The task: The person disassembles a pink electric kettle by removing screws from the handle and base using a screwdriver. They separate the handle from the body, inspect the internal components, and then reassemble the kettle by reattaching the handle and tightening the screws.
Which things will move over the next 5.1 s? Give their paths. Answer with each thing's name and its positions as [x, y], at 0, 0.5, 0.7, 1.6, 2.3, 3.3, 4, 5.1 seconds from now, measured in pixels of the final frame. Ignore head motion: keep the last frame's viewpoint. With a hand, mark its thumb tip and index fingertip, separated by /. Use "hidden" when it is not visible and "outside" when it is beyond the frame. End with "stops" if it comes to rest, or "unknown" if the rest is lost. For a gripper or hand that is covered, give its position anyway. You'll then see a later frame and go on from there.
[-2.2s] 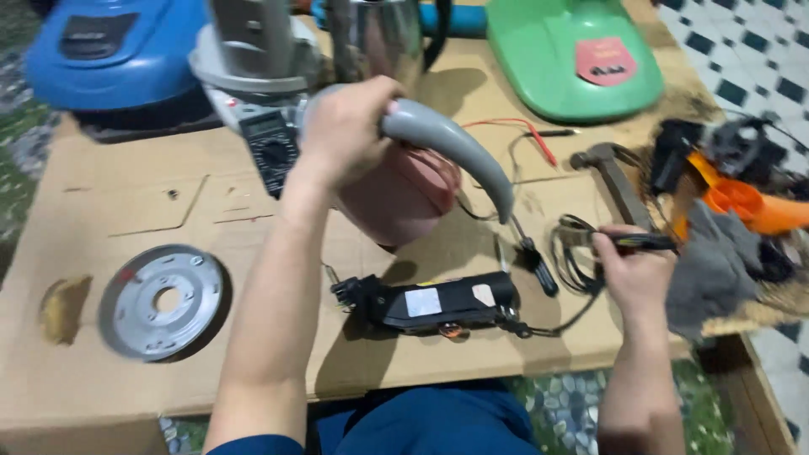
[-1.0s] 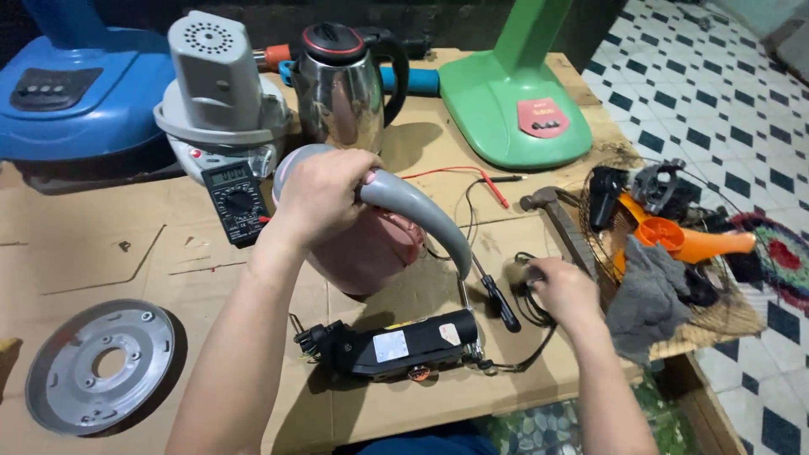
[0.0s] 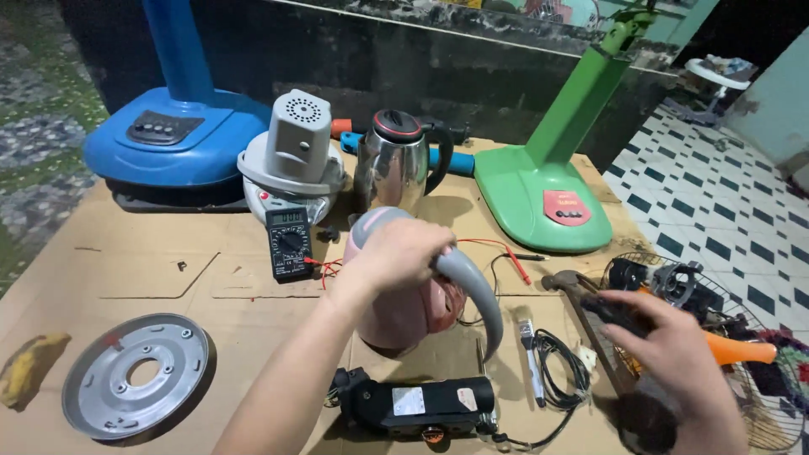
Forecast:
pink electric kettle with gray handle: [407, 293] [405, 287] [409, 281] [409, 276] [414, 269] [407, 336] [389, 324] [381, 332]
black-handled screwdriver: [613, 313] [600, 310] [617, 341] [546, 324] [528, 277] [578, 381] outside [339, 419]
left hand: [430, 264]/[439, 255] [445, 269]/[446, 261] [456, 256]/[452, 254] [469, 252]/[464, 257] [476, 253]/[476, 236] [351, 373]/[365, 347] [351, 343]/[350, 311] [379, 295]/[395, 281]
right hand: [603, 332]/[598, 294] [620, 291]/[634, 285] [674, 346]/[649, 338] [562, 369]/[536, 345] [515, 317]/[511, 328] [614, 363]/[602, 368] [527, 448]/[472, 408] [535, 406]/[500, 392]

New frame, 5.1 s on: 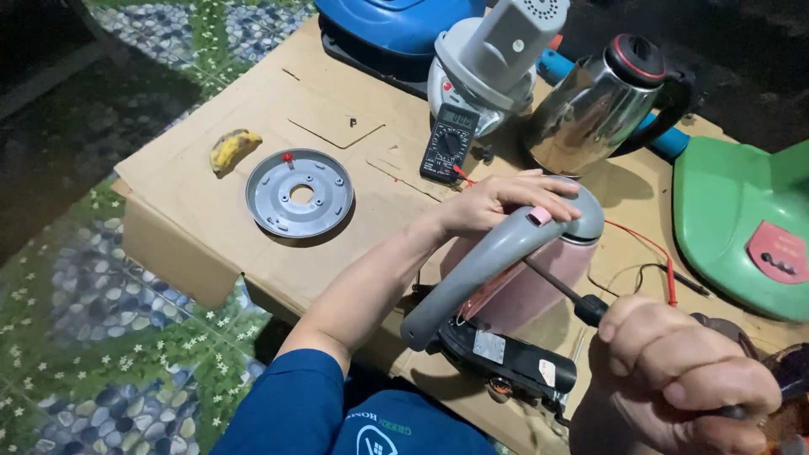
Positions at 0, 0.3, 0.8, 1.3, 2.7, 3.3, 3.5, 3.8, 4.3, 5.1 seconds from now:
pink electric kettle with gray handle: [525, 263] [518, 265] [514, 270] [513, 271] [521, 276] [533, 269] [540, 272] [557, 276] stops
black-handled screwdriver: [613, 322] [585, 307] [598, 305] [612, 232] [631, 250] [653, 334] [665, 360] [666, 389] [668, 336] [684, 274]
left hand: [543, 226]/[568, 221] [540, 225]/[566, 222] [543, 227]/[566, 225] [535, 221]/[555, 217] [552, 232]/[572, 222] [559, 229]/[578, 226] [570, 238]/[591, 233] [581, 240]/[592, 240] [581, 241]/[593, 236] [578, 256]/[593, 235]
right hand: [759, 443]/[676, 396] [693, 386]/[636, 363] [646, 342]/[616, 336] [628, 264]/[631, 259] [658, 213]/[685, 222] [671, 363]/[671, 333] [713, 414]/[713, 369] [646, 386]/[706, 394] [634, 348]/[680, 330] [661, 297]/[658, 267]

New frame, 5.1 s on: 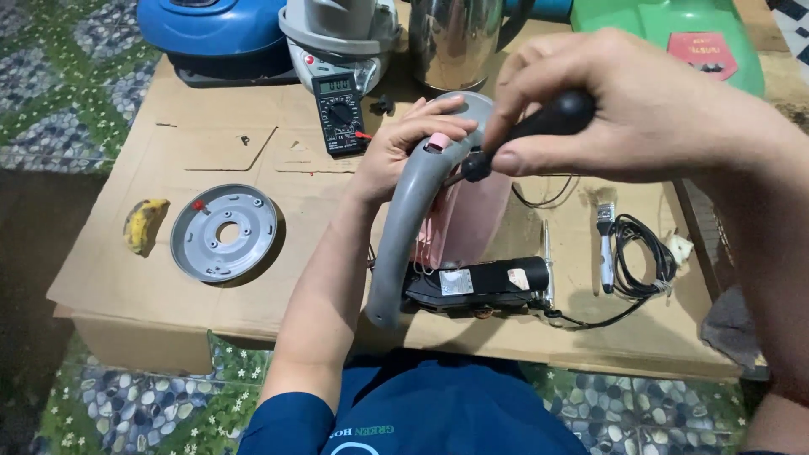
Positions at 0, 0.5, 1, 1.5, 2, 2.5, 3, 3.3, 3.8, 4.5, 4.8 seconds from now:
pink electric kettle with gray handle: [453, 196] [458, 202] [456, 200] [465, 201] [463, 204] [470, 208] [454, 210] [418, 203] [463, 202] [472, 198] [468, 195]
black-handled screwdriver: [512, 139] [493, 153] [485, 156] [518, 169] [509, 172] [507, 168] [472, 179] [501, 197] [547, 224] [531, 204] [520, 173]
left hand: [460, 166]/[463, 139] [462, 156]/[469, 141] [454, 147]/[469, 150] [481, 166]/[487, 153] [474, 168]/[481, 156] [471, 155]/[484, 157] [453, 161]/[463, 158] [453, 156]/[471, 151] [468, 155]/[480, 151] [477, 158]/[488, 155] [484, 157]/[498, 153]
right hand: [502, 172]/[490, 144] [496, 145]/[566, 128] [489, 152]/[534, 135] [530, 159]/[555, 156] [520, 167]/[540, 166] [523, 166]/[554, 159] [517, 145]/[533, 164] [467, 187]/[477, 204] [574, 232]/[574, 208] [598, 199]/[555, 192] [563, 151]/[551, 171]

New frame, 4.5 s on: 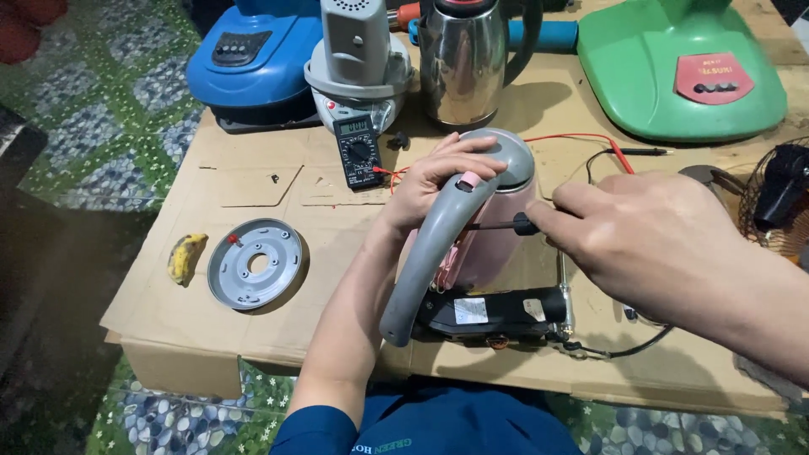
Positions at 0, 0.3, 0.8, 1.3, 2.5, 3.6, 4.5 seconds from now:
black-handled screwdriver: [533, 224] [520, 194] [503, 194] [508, 193] [521, 198] [495, 194] [616, 286]
left hand: [480, 183]/[491, 179] [487, 181]/[501, 177] [481, 171]/[497, 173] [485, 171]/[504, 169] [485, 167]/[498, 167] [486, 170]/[501, 166] [466, 178]/[475, 174]
right hand: [599, 217]/[555, 212] [559, 173]/[548, 191] [553, 171]/[537, 187] [548, 171]/[546, 177] [561, 169]/[514, 173] [539, 187]/[518, 182] [611, 304]/[611, 270]

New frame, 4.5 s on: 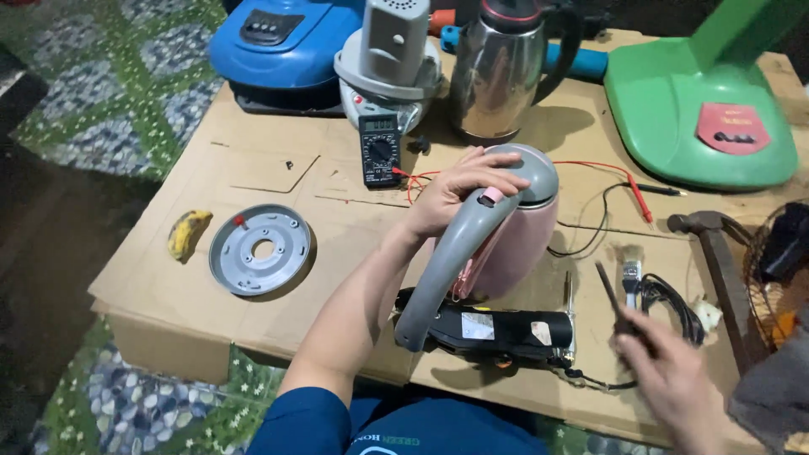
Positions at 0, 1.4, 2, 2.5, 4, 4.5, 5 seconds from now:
pink electric kettle with gray handle: [499, 230] [505, 228] [501, 227] [502, 226] [506, 227] [514, 226] [517, 220]
black-handled screwdriver: [626, 324] [664, 355] [671, 376] [675, 371] [686, 349] [621, 350] [720, 371]
left hand: [502, 199]/[512, 197] [565, 225]/[571, 210] [566, 223]/[574, 207] [571, 226]/[576, 209] [579, 234]/[583, 222] [563, 243]/[574, 228] [500, 199]/[508, 184]
right hand: [619, 341]/[622, 307] [621, 325]/[642, 319] [646, 342]/[665, 348] [652, 336]/[670, 342] [626, 330]/[652, 328] [581, 340]/[576, 332] [699, 348]/[690, 337]

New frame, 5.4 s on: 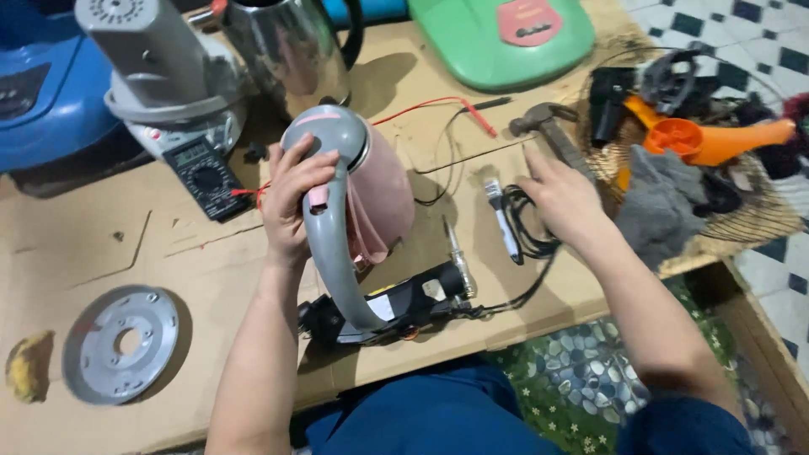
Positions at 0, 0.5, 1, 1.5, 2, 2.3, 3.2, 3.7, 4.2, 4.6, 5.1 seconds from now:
pink electric kettle with gray handle: [354, 192] [334, 183] [332, 185] [347, 183] [341, 195] [336, 189] [314, 187] [319, 184] [314, 166] [327, 160] [347, 143]
small paintbrush: [501, 215] [489, 218] [398, 206] [411, 266] [482, 192] stops
black-handled screwdriver: [527, 162] [549, 189] stops
red multimeter probe: [480, 120] [480, 120] [480, 120] [480, 120] [480, 120] [480, 113] [337, 176] [330, 127] [334, 86] [368, 87] [401, 70]
left hand: [330, 188]/[334, 172] [310, 182]/[315, 168] [309, 187]/[315, 169] [319, 177]/[324, 158] [312, 210]/[311, 190] [321, 204]/[316, 179] [293, 193]/[286, 175] [298, 152]/[298, 122] [292, 111]/[296, 85] [307, 90]/[321, 72] [355, 79]/[356, 48]
right hand: [531, 190]/[522, 188] [477, 251]/[482, 243] [433, 228]/[458, 202] [420, 314]/[434, 295] [519, 234]/[513, 204] [488, 127]/[489, 123] [311, 208]/[311, 195] [296, 156]/[302, 147] [299, 100]/[309, 95] [330, 99]/[341, 95] [364, 73]/[375, 74]

